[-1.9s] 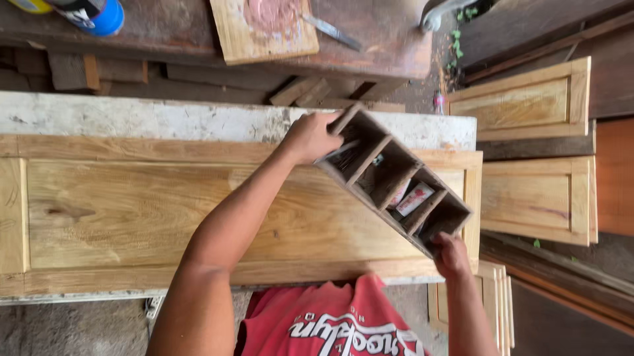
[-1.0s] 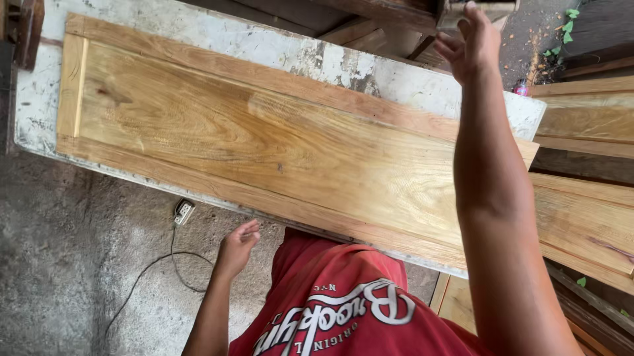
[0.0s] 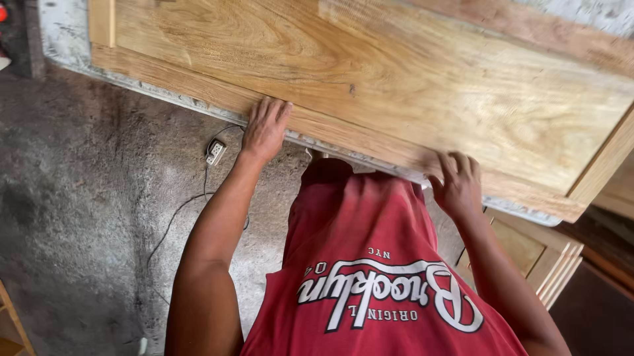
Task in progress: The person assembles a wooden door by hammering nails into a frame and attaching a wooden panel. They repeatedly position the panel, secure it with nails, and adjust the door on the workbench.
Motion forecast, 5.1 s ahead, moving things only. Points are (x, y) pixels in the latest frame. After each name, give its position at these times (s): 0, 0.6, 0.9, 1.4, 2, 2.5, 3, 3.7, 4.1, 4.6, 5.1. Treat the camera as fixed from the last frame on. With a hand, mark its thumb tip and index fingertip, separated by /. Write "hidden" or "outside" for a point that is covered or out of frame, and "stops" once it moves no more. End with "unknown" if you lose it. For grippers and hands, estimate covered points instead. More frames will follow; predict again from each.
left hand: (281, 131)/(288, 105) (283, 122)/(287, 108) (283, 114)/(288, 101) (279, 132)/(287, 111) (276, 137)/(282, 113) (270, 132)/(272, 107) (282, 134)/(284, 112) (244, 98)/(233, 73) (238, 89)/(232, 66) (230, 82)/(228, 66) (236, 83)/(229, 68)
right hand: (431, 179)/(440, 155) (389, 164)/(402, 145) (365, 155)/(370, 135) (436, 100)/(439, 85) (457, 96)/(460, 86) (493, 166)/(499, 160) (510, 158)/(519, 149) (352, 77)/(367, 44) (353, 78)/(378, 50) (353, 76)/(375, 45) (368, 85)/(395, 61)

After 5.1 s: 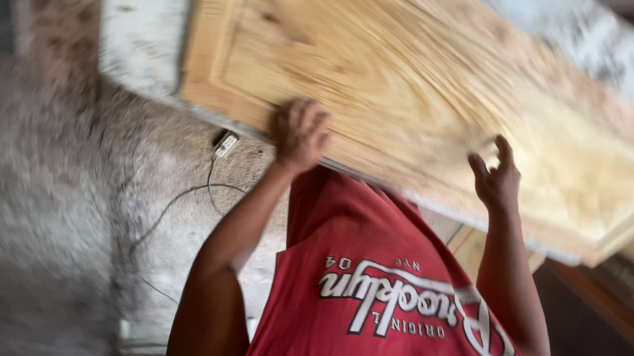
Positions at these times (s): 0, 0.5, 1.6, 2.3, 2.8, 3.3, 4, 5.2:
left hand: (332, 134)/(327, 115) (462, 152)/(474, 125) (479, 162)/(520, 116) (488, 169)/(515, 132) (368, 84)/(362, 43) (392, 77)/(383, 42) outside (451, 51)/(458, 8)
right hand: (472, 159)/(501, 139) (514, 255)/(519, 251) (551, 253)/(547, 249) (562, 205)/(568, 195) (549, 146)/(577, 133) (544, 143)/(577, 129) (544, 138)/(577, 125) (576, 129)/(576, 128)

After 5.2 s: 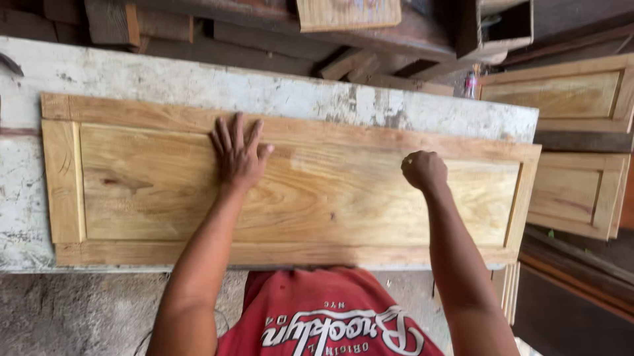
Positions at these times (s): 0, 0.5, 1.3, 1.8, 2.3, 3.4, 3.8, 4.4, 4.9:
long wooden panel door: (297, 193) (297, 193) (297, 193) (297, 193) (297, 193) (297, 193) (297, 193) (297, 193) (301, 176)
narrow metal putty knife: hidden outside (339, 108) (249, 150) (98, 131) (77, 128) (87, 126) (205, 206) (378, 275)
left hand: (270, 146)/(257, 119) (272, 142)/(251, 117) (274, 144)/(252, 115) (125, 165)/(104, 149) (55, 183)/(37, 172) (55, 186)/(38, 174) (55, 185)/(39, 173) (51, 186)/(42, 173) (59, 176)/(46, 165)
right hand: (406, 157)/(410, 155) (417, 28)/(416, 22) (344, 118)/(348, 113) (252, 166)/(253, 147) (115, 139)/(100, 128) (92, 134)/(85, 128) (102, 129)/(93, 125) (211, 210)/(205, 197) (372, 288)/(376, 283)

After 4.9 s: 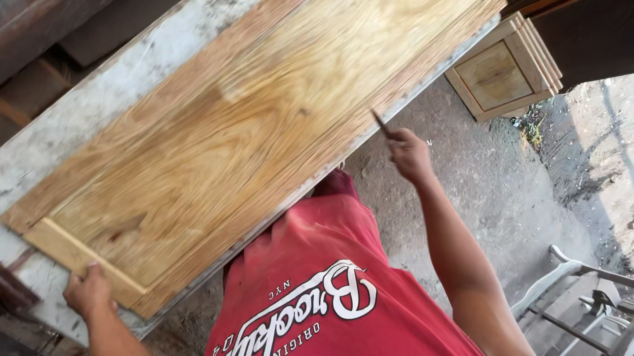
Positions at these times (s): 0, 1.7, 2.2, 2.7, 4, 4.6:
wooden box with four compartments: hidden outside outside outside (284, 68) (284, 68)
narrow metal putty knife: (384, 128) outside hidden hidden hidden hidden
claw hammer with dark wooden handle: (14, 291) (14, 291) (14, 291) (14, 291) (10, 260) (199, 130)
left hand: (93, 266)/(77, 266) (279, 190)/(238, 187) (274, 184)/(231, 189) (267, 185)/(227, 185) (50, 258)/outside (233, 201)/(223, 181)
right hand: (388, 142)/(389, 135) outside outside outside (378, 39)/(379, 5) (260, 162)/(248, 127)

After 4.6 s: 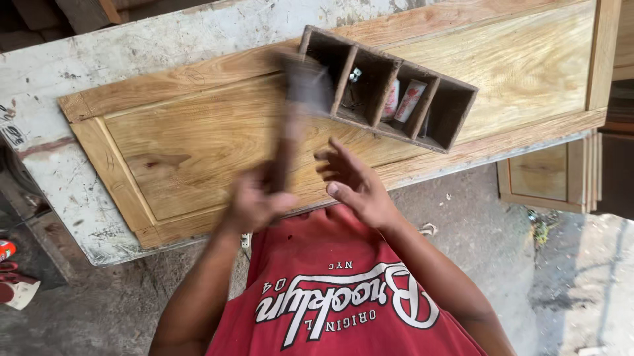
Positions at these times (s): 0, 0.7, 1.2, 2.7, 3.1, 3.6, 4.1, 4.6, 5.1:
claw hammer with dark wooden handle: (292, 124) (546, 193) (531, 194) (484, 247) (483, 249) (485, 235) (481, 214) (502, 221) (585, 203)
small bunch of nails: hidden hidden hidden hidden hidden (287, 129) (275, 145) stops
single small nail: hidden hidden hidden hidden hidden hidden (257, 143) (364, 111) (481, 76)
left hand: (290, 202)/(286, 177) (347, 96)/(342, 98) (349, 90)/(344, 95) (358, 81)/(356, 87) (359, 81)/(357, 88) (291, 130)/(287, 133) (260, 141)/(264, 146) (251, 139)/(249, 140) (481, 118)/(485, 106)
right hand: (336, 183)/(337, 142) (521, 190)/(523, 174) (509, 193)/(513, 174) (463, 242)/(473, 225) (462, 243)/(472, 225) (463, 233)/(473, 215) (461, 219)/(472, 196) (477, 220)/(485, 206) (551, 209)/(556, 197)

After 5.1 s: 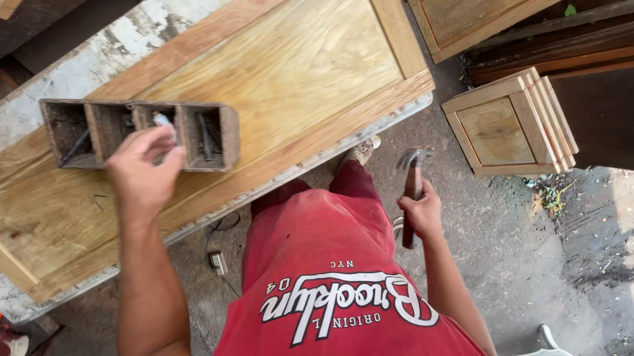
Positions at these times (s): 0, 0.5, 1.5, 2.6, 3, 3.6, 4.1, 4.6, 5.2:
claw hammer with dark wooden handle: (412, 193) (517, 153) outside outside outside (419, 5) outside outside (432, 7)
single small nail: (254, 91) (363, 15) (382, 12) (375, 6) hidden hidden hidden hidden hidden
left hand: (173, 149)/(170, 137) (365, 19)/(365, 15) (382, 15)/outside (385, 11)/outside (406, 41)/outside (402, 36)/outside (403, 36)/outside (397, 32)/outside (398, 42)/outside
right hand: (401, 202)/(409, 188) (494, 165)/(505, 154) (451, 29)/outside (443, 19)/outside (455, 33)/outside (453, 25)/outside (449, 15)/outside (446, 27)/outside (442, 31)/outside

